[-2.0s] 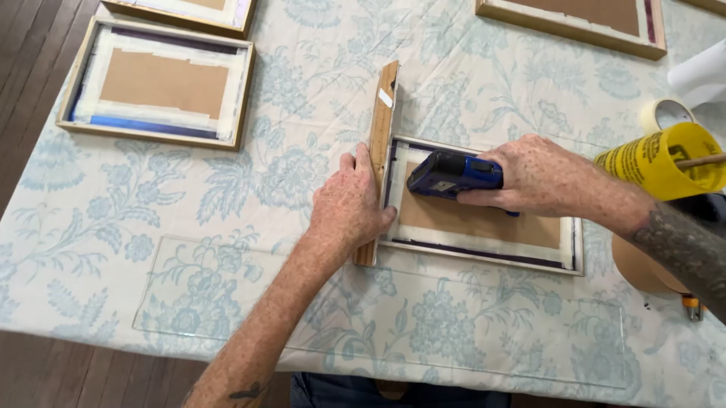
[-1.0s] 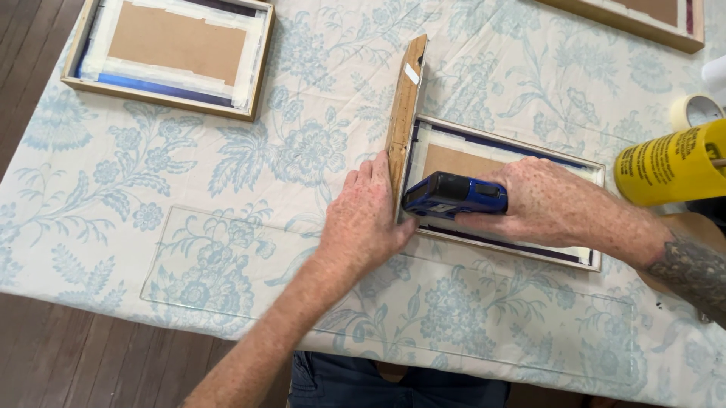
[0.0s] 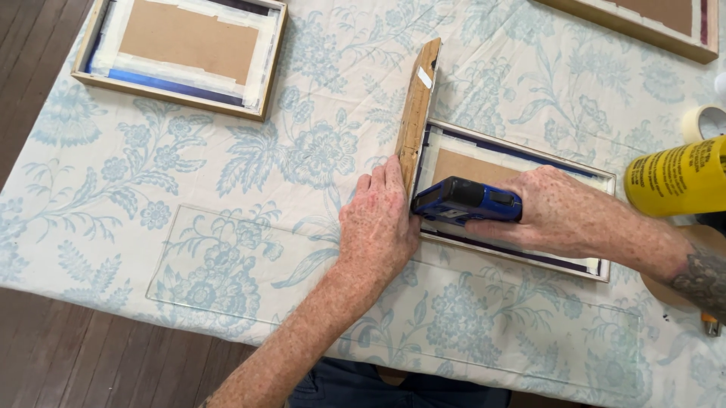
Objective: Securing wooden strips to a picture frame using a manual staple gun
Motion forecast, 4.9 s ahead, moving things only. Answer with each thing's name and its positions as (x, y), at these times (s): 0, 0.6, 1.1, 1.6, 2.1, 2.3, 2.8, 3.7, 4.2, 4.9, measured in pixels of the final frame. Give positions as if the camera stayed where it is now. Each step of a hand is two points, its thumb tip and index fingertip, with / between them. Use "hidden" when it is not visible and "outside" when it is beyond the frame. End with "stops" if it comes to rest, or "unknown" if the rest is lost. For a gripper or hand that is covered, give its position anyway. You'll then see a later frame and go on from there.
blue staple gun: (470, 204) (470, 203) (478, 201) (575, 68) (563, 79) (567, 78) (583, 75) (612, 78) (650, 79) (650, 79)
wooden strip with white label: (412, 139) (413, 135) (415, 138) (411, 144) (412, 141) (405, 141) (401, 139) (363, 125) (396, 128) (396, 128)
long wooden picture frame: (513, 201) (513, 201) (513, 201) (513, 201) (513, 201) (513, 201) (513, 201) (513, 201) (513, 201) (514, 181)
left hand: (413, 222)/(395, 160) (414, 222)/(397, 161) (418, 221)/(397, 157) (412, 199)/(396, 141) (436, 153)/(398, 128) (425, 139)/(398, 110) (433, 134)/(404, 93) (384, 120)/(359, 116) (536, 255)/(514, 218) (595, 239)/(506, 201)
right hand: (472, 229)/(471, 206) (470, 228)/(468, 209) (479, 227)/(523, 216) (546, 77)/(576, 67) (531, 87)/(568, 86) (529, 91)/(595, 69) (544, 80)/(566, 37) (604, 68)/(606, 48) (627, 64)/(646, 9) (550, 155)/(547, 141)

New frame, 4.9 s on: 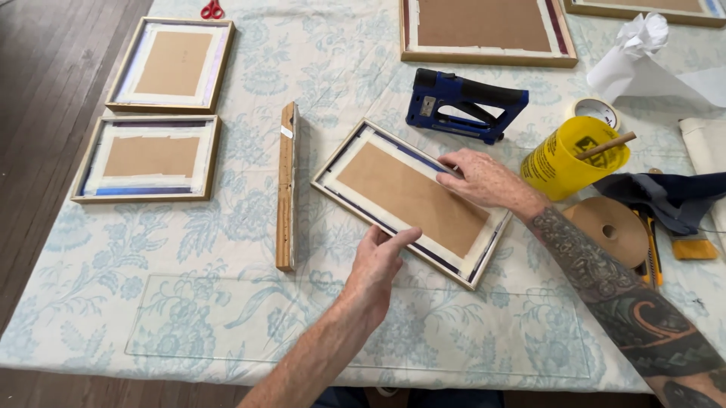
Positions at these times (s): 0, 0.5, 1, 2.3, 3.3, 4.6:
blue staple gun: (465, 107) (465, 107) (465, 107) (409, 143) (356, 174) (366, 174)
wooden strip with white label: (287, 186) (287, 186) (287, 186) (287, 187) (302, 196) (309, 196)
long wooden picture frame: (413, 202) (394, 206) (412, 230) (397, 216) stops
left hand: (428, 230)/(389, 218) (409, 231)/(341, 209) (417, 197)/(396, 179) (297, 189)/(284, 160) (322, 202)/(299, 172) (324, 202)/(305, 180)
right hand: (431, 175)/(437, 164) (428, 197)/(429, 170) (487, 288)/(460, 259) (401, 153)/(394, 133) (331, 186)/(352, 171) (352, 189)/(367, 170)

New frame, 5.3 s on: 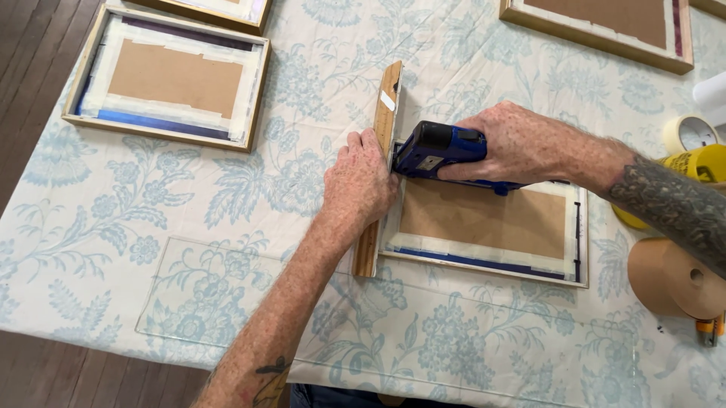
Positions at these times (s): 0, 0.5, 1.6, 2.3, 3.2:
blue staple gun: (454, 156) (451, 154) (470, 186) (444, 226) (434, 222)
left hand: (393, 178)/(374, 150) (390, 177)/(373, 151) (394, 207)/(362, 143) (392, 244)/(361, 167) (378, 242)/(365, 178)
right hand: (442, 172)/(464, 164) (445, 173)/(468, 173) (465, 205)/(479, 192) (439, 243)/(473, 229) (446, 241)/(463, 229)

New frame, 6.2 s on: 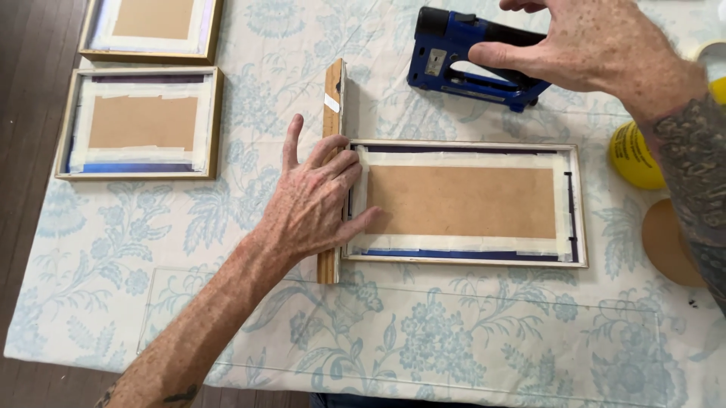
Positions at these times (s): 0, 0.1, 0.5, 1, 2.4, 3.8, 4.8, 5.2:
blue staple gun: (479, 60) (479, 60) (479, 60) (495, 61) (581, 99) (437, 60) (441, 59) (446, 60)
wooden strip with white label: (332, 172) (332, 172) (335, 172) (337, 173) (337, 173) (371, 149) (381, 151) (378, 152)
long wooden picture frame: (463, 203) (463, 203) (463, 203) (468, 200) (443, 161) (426, 165) stops
left hand: (385, 209)/(350, 177) (384, 205)/(351, 178) (355, 189)/(330, 137) (436, 264)/(469, 245) (393, 147)/(402, 134) (396, 107)/(361, 63) (406, 101)/(369, 63) (400, 103)/(368, 63)

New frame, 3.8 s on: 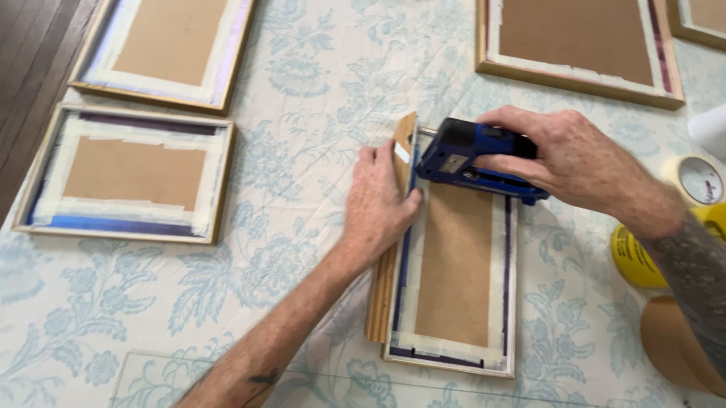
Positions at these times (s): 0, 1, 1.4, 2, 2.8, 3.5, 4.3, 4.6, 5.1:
blue staple gun: (481, 161) (479, 154) (483, 156) (489, 155) (505, 166) (479, 233) (475, 224) stops
left hand: (424, 189)/(390, 140) (429, 180)/(396, 139) (424, 182)/(396, 139) (413, 186)/(397, 148) (419, 190)/(401, 154) (417, 242)/(385, 189) (412, 239)/(389, 199) stops
right hand: (486, 164)/(477, 126) (488, 169)/(484, 140) (481, 170)/(495, 161) (471, 175)/(510, 180) (491, 187)/(534, 179) (476, 258)/(521, 251) (473, 247)/(508, 241) stops

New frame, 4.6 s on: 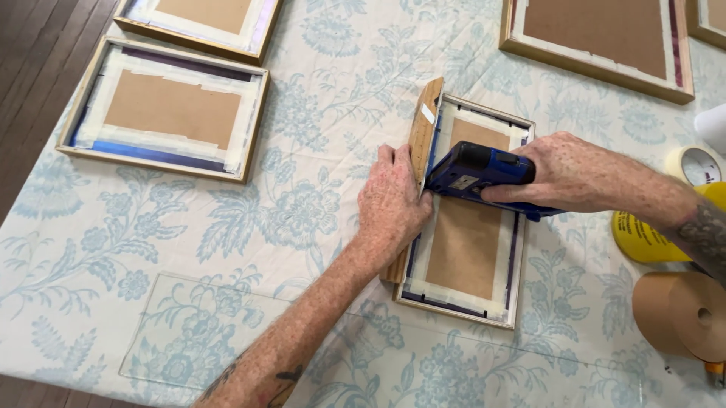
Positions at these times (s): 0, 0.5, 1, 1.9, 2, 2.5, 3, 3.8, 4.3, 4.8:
blue staple gun: (490, 179) (489, 180) (488, 179) (507, 230) (498, 247) (477, 263) (470, 264) (466, 259) (606, 273) (620, 237)
wooden strip with white label: (414, 181) (413, 182) (413, 181) (411, 195) (411, 197) (410, 202) (411, 203) (412, 196) stops
left hand: (427, 195)/(408, 154) (424, 196)/(408, 159) (423, 194)/(408, 166) (417, 231)/(402, 188) (419, 241)/(397, 186) (408, 256)/(395, 201) (406, 259)/(398, 210) (411, 272)/(393, 205) (407, 249)/(393, 196) (413, 248)/(405, 172)
right hand: (488, 198)/(519, 197) (486, 199)/(516, 196) (481, 198)/(508, 198) (513, 253)/(533, 247) (501, 271)/(518, 259) (478, 289)/(510, 285) (474, 293)/(507, 284) (465, 284)/(508, 289) (584, 277)/(630, 298) (598, 221)/(610, 258)

